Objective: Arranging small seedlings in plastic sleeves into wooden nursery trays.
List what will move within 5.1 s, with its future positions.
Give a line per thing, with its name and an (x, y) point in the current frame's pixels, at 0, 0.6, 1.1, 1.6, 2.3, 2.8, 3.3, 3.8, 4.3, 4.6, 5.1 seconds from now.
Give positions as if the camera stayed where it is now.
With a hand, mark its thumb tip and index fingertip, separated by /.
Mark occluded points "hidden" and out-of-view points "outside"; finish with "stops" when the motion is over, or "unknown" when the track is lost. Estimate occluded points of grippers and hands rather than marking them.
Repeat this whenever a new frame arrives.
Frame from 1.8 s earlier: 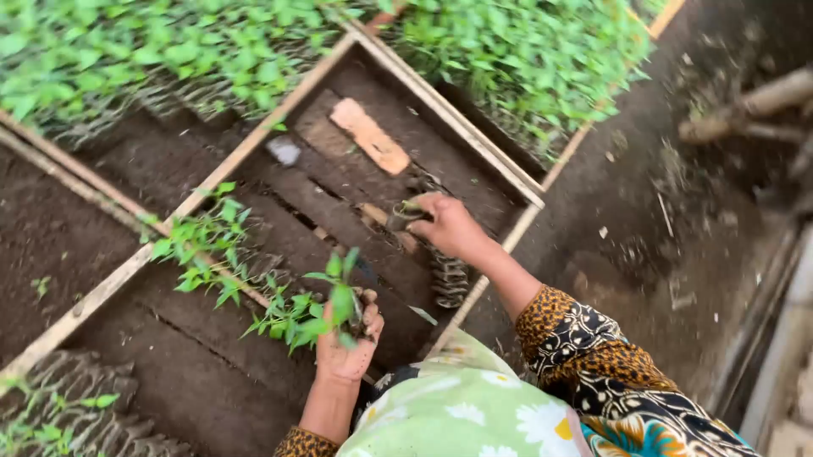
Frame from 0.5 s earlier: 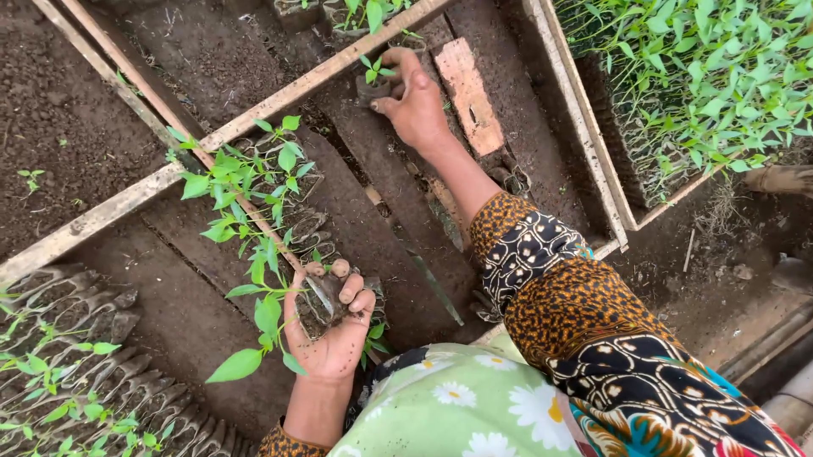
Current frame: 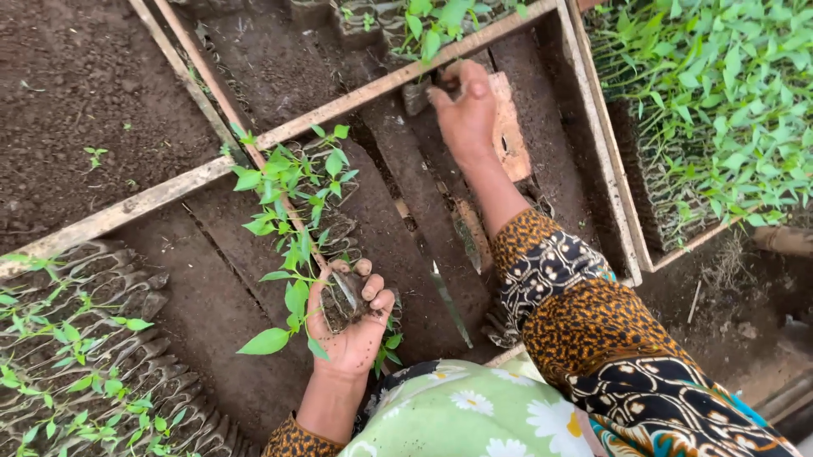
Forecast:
bunch of sleeved seedlings: (343, 300) (329, 293) (310, 313) (344, 331) (328, 323) (316, 318) (344, 328) (326, 315) (309, 306) (312, 299) (334, 312)
soil-filled plastic sleeve: hidden outside (410, 143) (567, 182) hidden hidden (549, 181) stops
plastic sleeve with tiny sprout: hidden hidden hidden hidden (367, 25) (433, 95) (572, 176) stops
leafy seedling in sleeve: hidden hidden hidden hidden hidden hidden hidden hidden hidden (306, 17) (327, 236)
left hand: (329, 274)/(340, 271) (310, 270)/(322, 265) (293, 285)/(306, 286) (331, 305)/(343, 303) (313, 294)/(322, 296) (301, 291)/(313, 291) (330, 299)/(342, 303) (311, 291)/(321, 291) (295, 280)/(304, 280) (299, 277)/(308, 276) (316, 267)/(343, 268)
right hand: (427, 89)/(440, 83) (331, 11)/outside (422, 157)/(427, 141) (566, 194)/(576, 182) (373, 50)/(370, 29) (456, 115)/(456, 91) (567, 189)/(576, 179) (440, 101)/(431, 88) outside/(317, 1) (329, 4)/(315, 6) (334, 217)/(326, 239)

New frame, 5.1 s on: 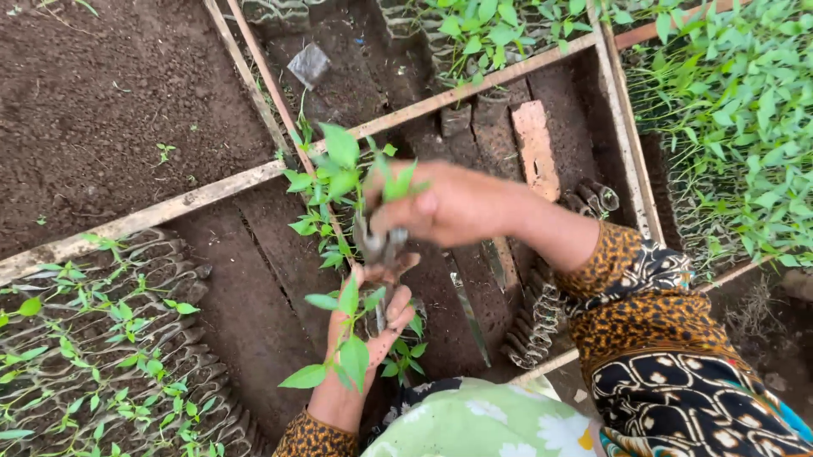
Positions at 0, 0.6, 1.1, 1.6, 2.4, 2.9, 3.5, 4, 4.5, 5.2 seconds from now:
bunch of sleeved seedlings: (372, 311) (340, 291) (340, 287) (389, 328) (312, 403) outside outside outside (305, 442) outside
leafy seedling in sleeve: (377, 236) (330, 248) (323, 252) hidden hidden hidden hidden hidden hidden hidden
seedling in grey sleeve: (309, 65) (301, 76) (334, 166) (344, 347) (282, 407) hidden hidden hidden hidden hidden
left hand: (357, 267)/(384, 270) (320, 269)/(348, 237) (322, 275)/(349, 249) (381, 310)/(376, 299) (281, 401)/(296, 382) outside/(289, 433) outside/(338, 435) outside/(353, 431) (262, 443)/(277, 413) outside
right hand: (385, 219)/(377, 238) (338, 71)/(290, 68) (344, 156)/(335, 165) (375, 290)/(359, 274) (326, 359)/(323, 321) outside/(316, 416) outside/(364, 427) outside/(383, 434) outside/(278, 423) outside

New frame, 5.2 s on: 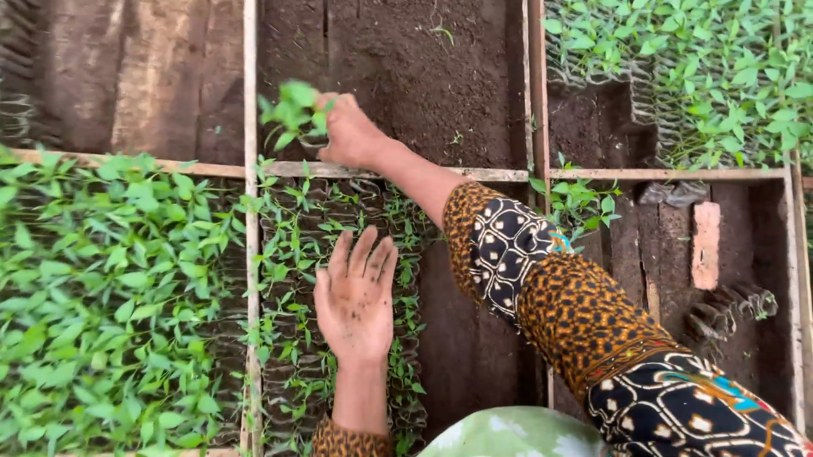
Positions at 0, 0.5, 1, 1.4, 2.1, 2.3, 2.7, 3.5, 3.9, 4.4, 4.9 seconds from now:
bunch of sleeved seedlings: hidden hidden hidden (555, 68) (617, 191) (621, 256) (616, 266) (597, 262) (576, 266) (550, 251) (553, 223)
slender seedling in sleeve: hidden hidden hidden hidden hidden hidden hidden hidden hidden (610, 92) (604, 164)
left hand: (319, 267)/(349, 234) (356, 289)/(378, 264) (481, 300)/(495, 283) (552, 308)/(563, 290) (575, 234)/(587, 237) (580, 228)/(598, 250) (570, 239)/(584, 256) (583, 241)/(602, 245) (563, 238)/(580, 250) (535, 236)/(553, 228) (530, 204)/(552, 194)
right hand: (325, 152)/(311, 109) (328, 130)/(303, 109) (566, 113)/(566, 95) (574, 106)/(562, 55) (635, 201)/(613, 167) (676, 246)/(638, 234) (667, 250)/(658, 237) (679, 235)/(665, 229) (637, 223)/(626, 225) (596, 97)/(609, 104) (620, 175)/(611, 168)

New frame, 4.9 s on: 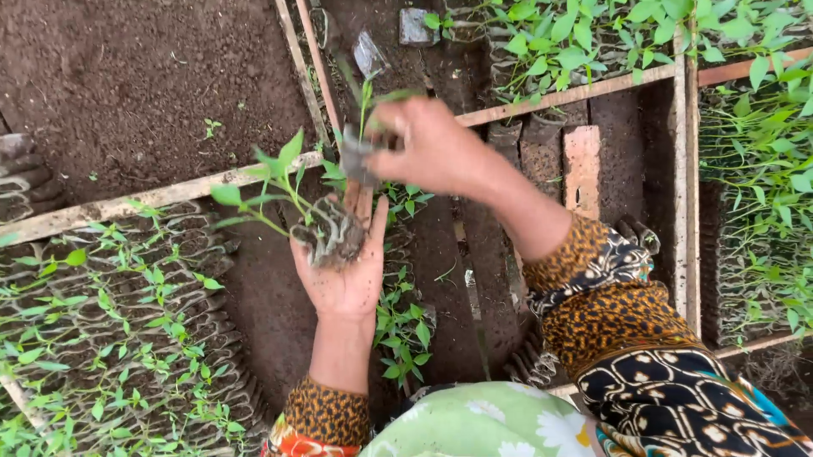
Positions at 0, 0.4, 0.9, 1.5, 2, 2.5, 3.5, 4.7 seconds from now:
bunch of sleeved seedlings: (332, 235) (354, 242) (351, 239) (314, 249) (317, 250) (279, 275) outside outside
slender seedling in sleeve: (357, 157) (384, 218) hidden hidden hidden hidden hidden hidden
leafy seedling in sleeve: hidden hidden hidden hidden (352, 185) (289, 234) hidden hidden
left hand: (288, 223)/(328, 195) (318, 226)/(350, 209) (308, 231)/(336, 214) (286, 245)/(307, 215) (280, 247)/(322, 198) (256, 275)/(280, 237) (131, 349)/(162, 316) (269, 260)/(305, 245)
right hand: (377, 171)/(374, 158) (393, 216)/(384, 194) (447, 170)/(438, 167) outside (365, 165)/(368, 174) (291, 309)/(279, 223) outside outside

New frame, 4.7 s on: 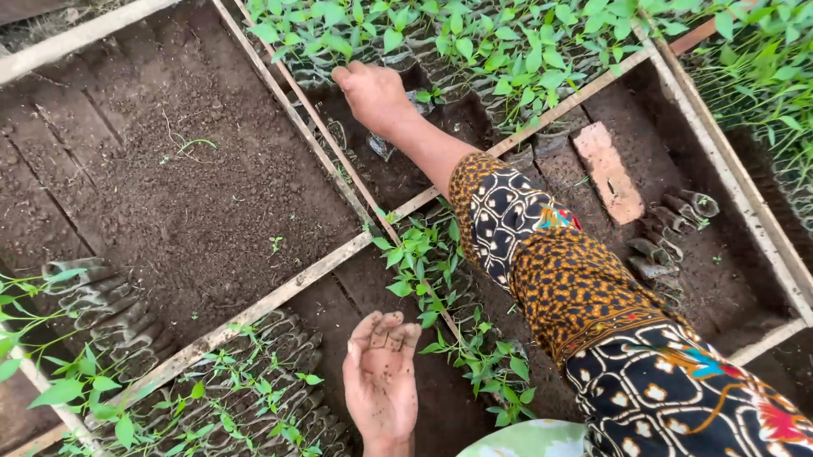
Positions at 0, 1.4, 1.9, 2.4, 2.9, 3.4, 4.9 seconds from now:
flat grey plastic sleeve: (381, 145) (385, 203) (390, 199) stops
grey sleeve with small sprout: (420, 102) (420, 102) (420, 102) (420, 102) (378, 154) hidden hidden
broad-leaved seedling in sleeve: (340, 70) (366, 357) (371, 365) (376, 359) (374, 358) (375, 363) (366, 367)
left hand: (349, 343)/(374, 319) (352, 327)/(368, 346) (359, 331)/(373, 349) (369, 326)/(380, 346) (368, 327)/(378, 344) (368, 332)/(377, 349) (360, 338)/(365, 353)
right hand: (361, 81)/(343, 87) (388, 206)/(402, 204) (349, 138)/(334, 132) (425, 161)/(382, 169) (410, 156)/(386, 142) (403, 150)/(392, 140) (391, 94)/(366, 95)

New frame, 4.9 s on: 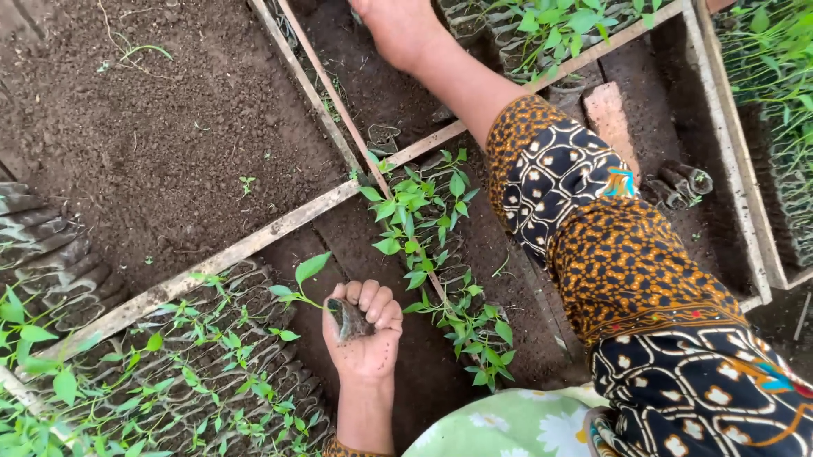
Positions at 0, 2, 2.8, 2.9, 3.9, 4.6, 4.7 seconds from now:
small seedling in sleeve: hidden outside (359, 35) (357, 57) (359, 299) (345, 309) (346, 309)
grey plastic sleeve: hidden hidden (334, 27) (334, 27) (341, 50) (367, 68) (367, 68)
left hand: (343, 290)/(349, 306) (344, 285)/(350, 300) (345, 286)/(350, 297) (341, 284)/(347, 290) (342, 283)/(356, 277) (330, 289)/(337, 292) (330, 288)/(338, 290)
right hand: (396, 16)/(367, 12) (351, 0)/outside (377, 54)/(355, 26) (370, 71)/(353, 69) (373, 40)/(357, 60) outside outside

